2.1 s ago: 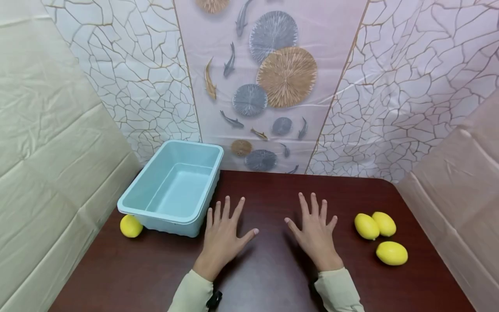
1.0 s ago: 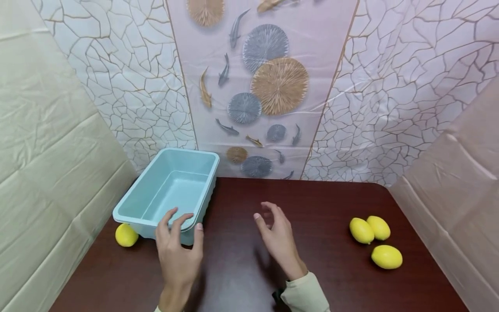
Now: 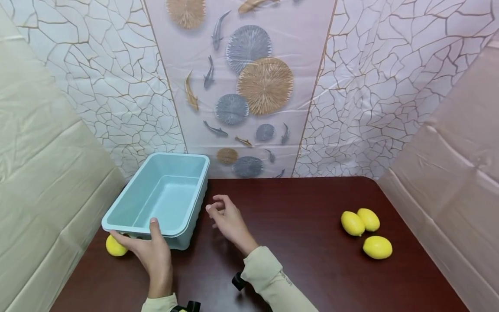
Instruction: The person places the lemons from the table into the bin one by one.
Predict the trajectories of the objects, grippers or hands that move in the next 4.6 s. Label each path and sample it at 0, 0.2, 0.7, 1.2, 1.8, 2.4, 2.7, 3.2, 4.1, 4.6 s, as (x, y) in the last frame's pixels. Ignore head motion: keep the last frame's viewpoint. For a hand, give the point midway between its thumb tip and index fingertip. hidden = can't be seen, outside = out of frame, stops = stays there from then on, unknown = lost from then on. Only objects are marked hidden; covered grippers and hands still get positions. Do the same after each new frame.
light blue plastic bin: (158, 200) (158, 200) (162, 203) (171, 209) (180, 216) (197, 217) (213, 216) (229, 216) (243, 211) (245, 210)
left hand: (137, 223) (136, 227) (137, 227) (139, 234) (141, 236) (153, 226) (165, 219) (180, 210) (198, 191) (203, 188)
right hand: (216, 201) (215, 199) (221, 188) (227, 183) (240, 180) (258, 188) (273, 193) (290, 205) (300, 222) (302, 224)

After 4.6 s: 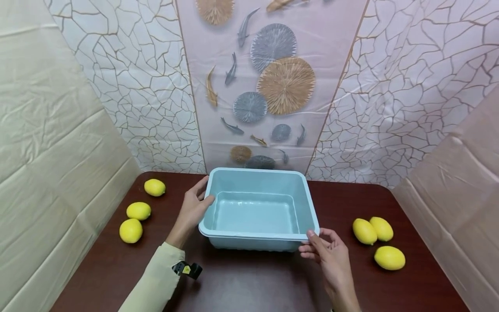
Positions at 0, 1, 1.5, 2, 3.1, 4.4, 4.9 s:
left hand: (217, 185) (219, 188) (219, 188) (219, 188) (217, 188) (201, 185) (181, 179)
right hand: (316, 228) (318, 230) (318, 225) (317, 224) (314, 185) (309, 185) (309, 184)

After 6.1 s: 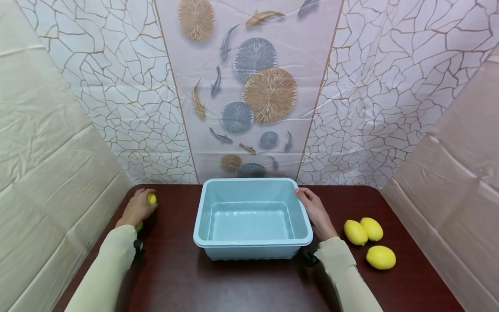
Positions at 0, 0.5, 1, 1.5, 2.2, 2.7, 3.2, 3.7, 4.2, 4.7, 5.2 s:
yellow lemon: (150, 199) (150, 199) (152, 200) (158, 196) (179, 199) (184, 202) (183, 196) (182, 189) (192, 192) (202, 183) (215, 187)
left hand: (161, 198) (161, 198) (163, 202) (167, 196) (190, 198) (197, 199) (190, 191) (194, 184) (203, 187) (213, 180) (224, 185)

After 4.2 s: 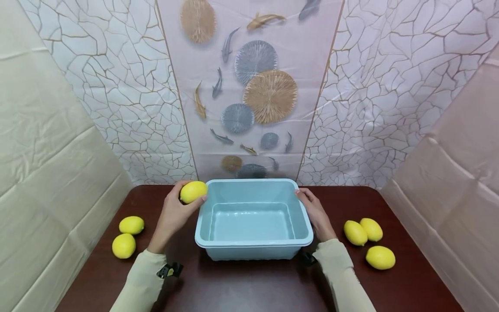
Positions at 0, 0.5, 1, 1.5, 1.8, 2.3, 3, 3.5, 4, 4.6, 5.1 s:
yellow lemon: (193, 192) (204, 183) (216, 187) (222, 183) (226, 185) (228, 195) (224, 213) (227, 225) (225, 219) stops
left hand: (205, 188) (214, 181) (226, 186) (229, 182) (232, 184) (235, 196) (230, 215) (227, 216) (230, 201) (193, 200) (180, 207)

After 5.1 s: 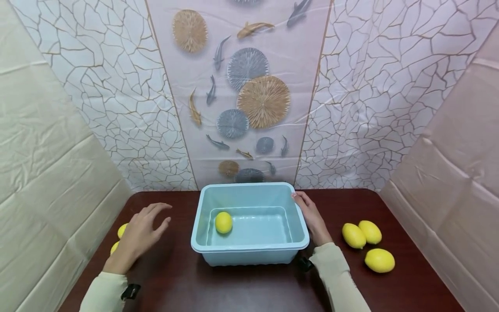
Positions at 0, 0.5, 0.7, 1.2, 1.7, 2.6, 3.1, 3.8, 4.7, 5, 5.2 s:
yellow lemon: (353, 236) (353, 236) (353, 236) (353, 236) (353, 236) (353, 236) (353, 236) (348, 232) (335, 232) (331, 220) (324, 213)
left hand: (177, 212) (200, 205) (208, 203) (224, 200) (221, 202) (220, 202) (219, 202) (220, 201) (213, 204) stops
right hand: (296, 192) (296, 193) (295, 193) (295, 194) (296, 194) (332, 212) (348, 218) (347, 226) (332, 229) (326, 217) (318, 209)

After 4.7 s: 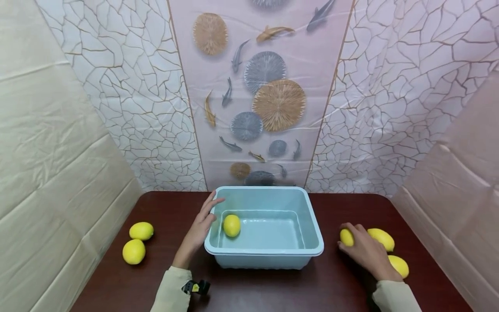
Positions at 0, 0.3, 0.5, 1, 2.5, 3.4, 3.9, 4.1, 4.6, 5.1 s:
yellow lemon: (349, 237) (345, 225) (339, 217) (323, 206) (286, 216) (284, 229) (285, 235) (285, 237) stops
right hand: (344, 234) (338, 221) (332, 213) (321, 203) (286, 218) (285, 228) (287, 233) (289, 236) (288, 237) (287, 230)

